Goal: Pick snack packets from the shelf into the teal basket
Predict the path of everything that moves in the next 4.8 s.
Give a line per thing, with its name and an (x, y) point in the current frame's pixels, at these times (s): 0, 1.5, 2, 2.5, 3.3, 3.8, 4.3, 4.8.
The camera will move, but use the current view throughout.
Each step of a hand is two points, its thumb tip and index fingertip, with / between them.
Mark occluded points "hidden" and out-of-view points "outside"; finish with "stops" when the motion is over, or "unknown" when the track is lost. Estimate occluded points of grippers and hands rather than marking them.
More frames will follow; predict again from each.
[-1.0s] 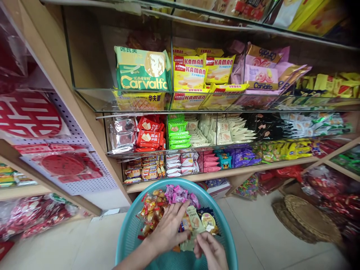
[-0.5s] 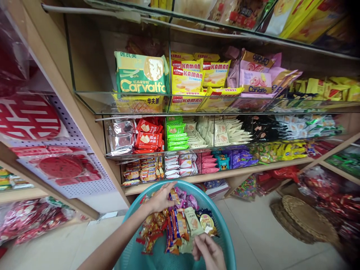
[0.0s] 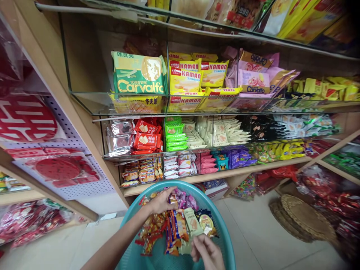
left hand: (177, 209)/(177, 186) (177, 211)/(176, 184) (174, 207)/(174, 186) (156, 205)/(160, 195) (147, 214)/(149, 204) (148, 216)/(150, 205) (148, 218)/(151, 206) (147, 219)/(150, 209)

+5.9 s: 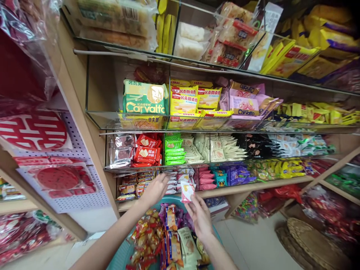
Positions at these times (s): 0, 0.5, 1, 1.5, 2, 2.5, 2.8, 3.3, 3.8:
white and pink snack packet: (187, 192) (196, 199) (198, 200) (190, 203) (186, 204) (185, 206) (180, 208) (167, 217) outside
white and pink snack packet: hidden hidden hidden hidden (173, 202) (174, 202) (177, 207) (165, 216) outside
left hand: (167, 185)/(171, 179) (171, 176)/(174, 172) (171, 180)/(178, 174) unknown
right hand: (192, 196)/(193, 194) (197, 204)/(199, 202) (195, 206)/(200, 208) (190, 210)/(195, 209) (189, 210)/(189, 209) (185, 214)/(187, 208) (184, 212)/(184, 207) (181, 215)/(177, 210) (185, 212)/(184, 208)

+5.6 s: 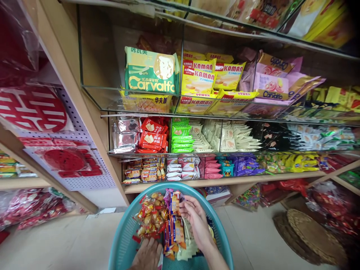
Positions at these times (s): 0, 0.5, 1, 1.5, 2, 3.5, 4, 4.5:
white and pink snack packet: (160, 259) (160, 256) (160, 254) (160, 251) stops
white and pink snack packet: (159, 258) (159, 255) (160, 251) stops
bunch of white and pink snack packets: hidden hidden hidden hidden hidden hidden (184, 181) (179, 196)
left hand: (159, 264)/(160, 246) (157, 256)/(161, 249) unknown

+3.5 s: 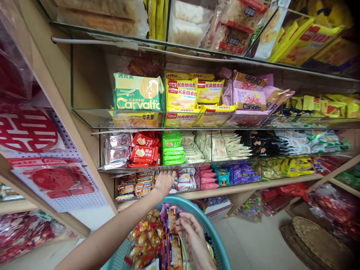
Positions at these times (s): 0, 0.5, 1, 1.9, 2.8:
bunch of white and pink snack packets: hidden (177, 195) (173, 212) (178, 231) (176, 235)
right hand: (182, 218)/(180, 216) (183, 216)/(181, 212) (186, 215)/(179, 206) (179, 223)/(180, 210) (174, 225)/(177, 212)

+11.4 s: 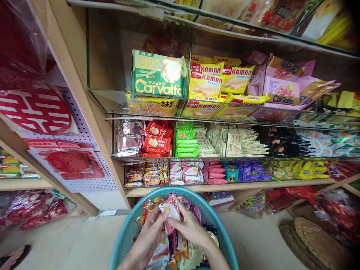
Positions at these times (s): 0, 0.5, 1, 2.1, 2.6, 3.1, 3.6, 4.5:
bunch of white and pink snack packets: (170, 211) (166, 215) (165, 211) (168, 206) (171, 206) (169, 208) (167, 219) (163, 239)
left hand: (168, 209)/(168, 201) (158, 204)/(165, 203) (151, 204)/(157, 200) (156, 208)/(161, 205) (163, 209)/(169, 203) (163, 204)/(164, 202) unknown
right hand: (170, 219)/(172, 194) (172, 213)/(170, 208) (177, 209)/(176, 199) (174, 211)/(177, 198) (172, 211)/(178, 196) (171, 214)/(176, 196) (178, 208)/(180, 196) (174, 211)/(177, 199)

